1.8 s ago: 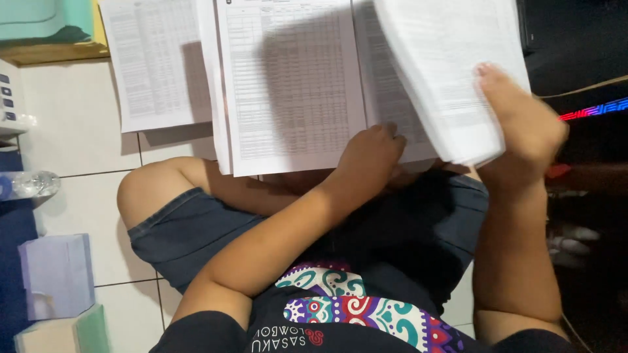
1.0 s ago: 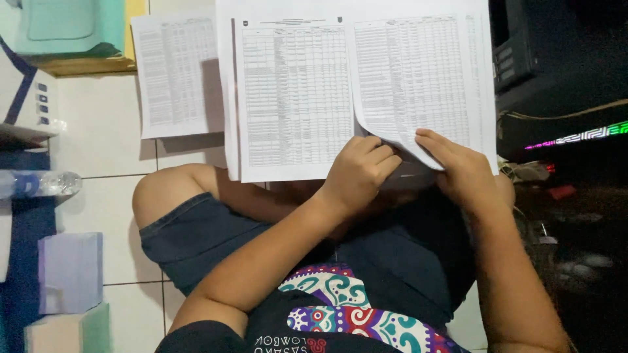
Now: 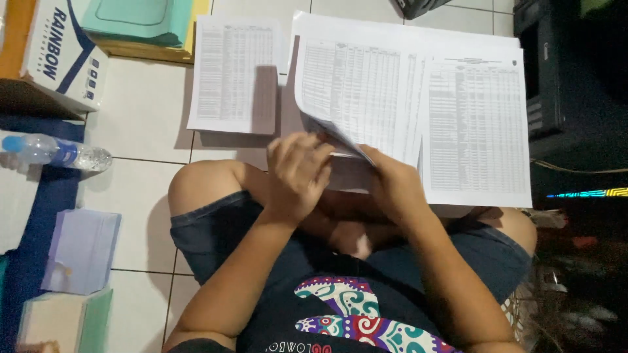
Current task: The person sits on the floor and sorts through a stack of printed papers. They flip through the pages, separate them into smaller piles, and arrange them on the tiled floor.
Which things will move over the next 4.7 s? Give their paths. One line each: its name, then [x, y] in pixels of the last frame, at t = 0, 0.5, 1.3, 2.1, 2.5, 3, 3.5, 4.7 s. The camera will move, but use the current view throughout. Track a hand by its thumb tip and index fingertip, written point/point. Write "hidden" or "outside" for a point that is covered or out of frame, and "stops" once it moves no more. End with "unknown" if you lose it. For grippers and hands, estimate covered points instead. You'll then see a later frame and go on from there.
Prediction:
sheaf of printed papers: [358, 98] [384, 136] [410, 117] [429, 99] [411, 131] [407, 127] [405, 132] [411, 158]
left hand: [330, 161]/[333, 148] [306, 117]/[305, 104] [297, 105]/[314, 77] [301, 119]/[290, 94] [294, 120]/[284, 97] [294, 125]/[293, 106] [294, 124]/[262, 82] [298, 139]/[298, 127]
right hand: [367, 163]/[354, 146] [460, 138]/[461, 131] [503, 127]/[524, 101] [492, 148]/[532, 118] [502, 150]/[551, 131] [495, 151]/[556, 139] [495, 144]/[591, 129] [497, 173]/[501, 152]

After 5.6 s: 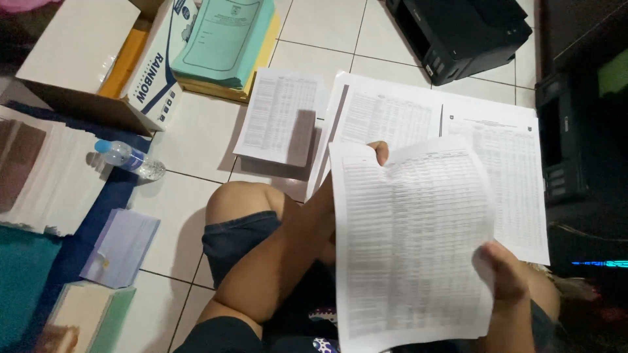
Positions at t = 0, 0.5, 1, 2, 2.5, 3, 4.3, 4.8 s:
sheaf of printed papers: [412, 245] [486, 130] [462, 141] [268, 91] [283, 106] [282, 109] [280, 112] [280, 117]
left hand: [350, 132]/[377, 146] [382, 157]/[383, 143] [367, 160]/[370, 153] [239, 105]/[242, 95] [250, 119]/[253, 112] [250, 127]/[257, 121] [257, 116]/[255, 122] [243, 115]/[239, 118]
right hand: [487, 246]/[456, 222] [493, 203]/[518, 181] [463, 193]/[485, 179] [320, 104]/[331, 85] [333, 118]/[330, 116] [326, 131]/[326, 133] [160, 161]/[144, 125] unknown

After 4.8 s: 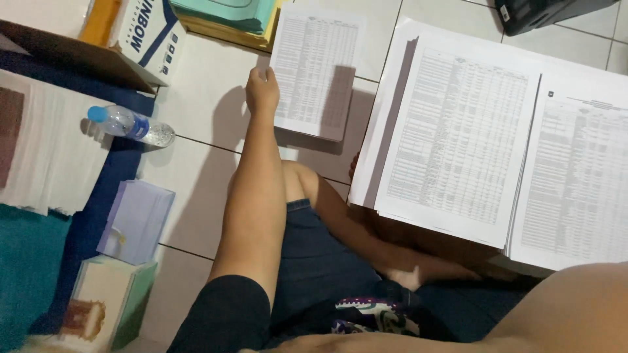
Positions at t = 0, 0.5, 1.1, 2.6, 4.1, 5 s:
sheaf of printed papers: [581, 176] [581, 176] [581, 176] [510, 131] outside [603, 146]
left hand: [267, 69]/[261, 70] [253, 66]/[242, 55] [535, 256]/[549, 245] [400, 219]/[408, 196] [517, 257]/[524, 235] [462, 217]/[461, 195]

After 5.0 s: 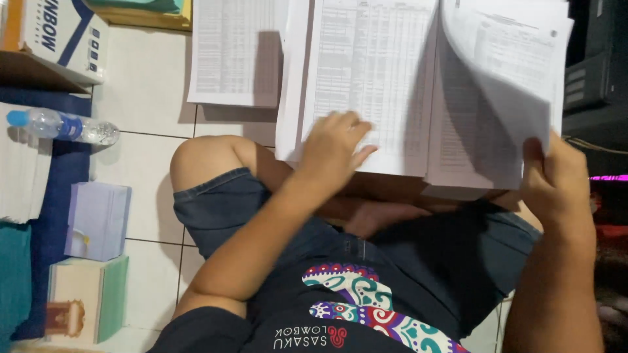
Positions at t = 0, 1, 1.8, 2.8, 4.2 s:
sheaf of printed papers: [505, 59] [504, 71] [494, 88] [376, 58] [497, 91]
left hand: [378, 152]/[373, 132] [452, 163]/[455, 156] [444, 173]/[438, 171] [335, 171]/[328, 152] [461, 175]/[450, 179]
right hand: [527, 146]/[523, 145] [535, 108]/[525, 119] [498, 175]/[478, 145] [372, 134]/[355, 113] [488, 184]/[475, 148]

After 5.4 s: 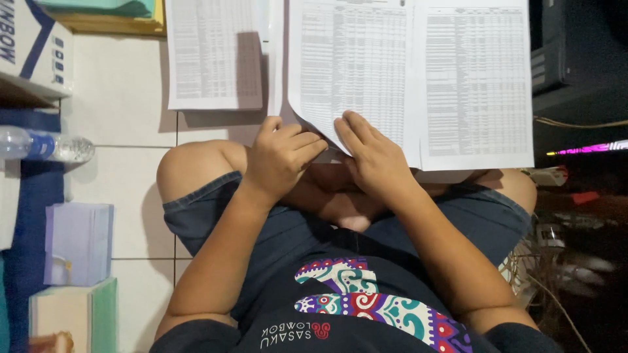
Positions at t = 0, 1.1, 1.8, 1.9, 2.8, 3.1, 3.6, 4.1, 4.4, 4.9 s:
sheaf of printed papers: [351, 71] [481, 78] [369, 55] [357, 62] [582, 106] [479, 82] [465, 60] [360, 60] [355, 69] [538, 58]
left hand: [322, 146]/[326, 144] [444, 160]/[435, 162] [331, 164]/[325, 152] [325, 162]/[320, 157] [454, 170]/[446, 155] [428, 155]/[428, 164] [412, 141]/[408, 136] [325, 162]/[321, 154] [326, 153]/[324, 153] [441, 151]/[435, 148]
right hand: [346, 156]/[340, 122] [468, 171]/[460, 131] [383, 115]/[364, 94] [365, 132]/[348, 113] [599, 122]/[600, 109] [480, 170]/[469, 129] [506, 144]/[502, 138] [375, 125]/[358, 107] [347, 155]/[349, 123] [565, 85]/[556, 86]

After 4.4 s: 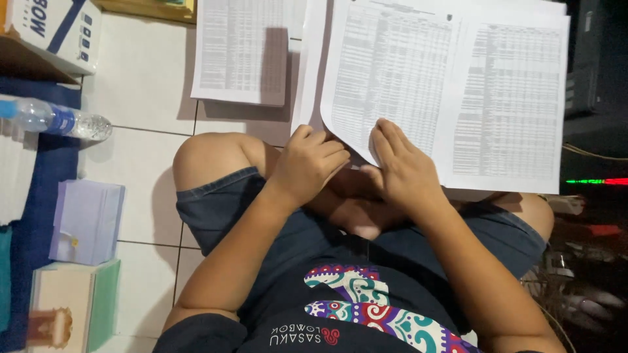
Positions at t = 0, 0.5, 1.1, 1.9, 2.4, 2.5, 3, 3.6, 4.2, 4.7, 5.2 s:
sheaf of printed papers: [388, 78] [577, 87] [500, 97] [398, 73] [385, 80] [386, 78] [529, 85] [503, 99] [432, 55] [387, 81] [390, 80]
left hand: [349, 159]/[347, 158] [466, 169]/[460, 166] [465, 186]/[456, 188] [352, 175]/[347, 155] [330, 168]/[330, 157] [337, 163]/[335, 157] [477, 174]/[471, 165] [463, 181]/[458, 184] [354, 166]/[349, 153] [357, 155]/[352, 160] [343, 156]/[340, 155]
right hand: [370, 163]/[375, 132] [604, 117]/[590, 116] [491, 190]/[487, 152] [385, 158]/[389, 111] [386, 155]/[374, 132] [382, 162]/[375, 133] [586, 132]/[593, 127] [495, 188]/[487, 156] [454, 130]/[436, 102] [371, 168]/[373, 134] [380, 167]/[375, 133]

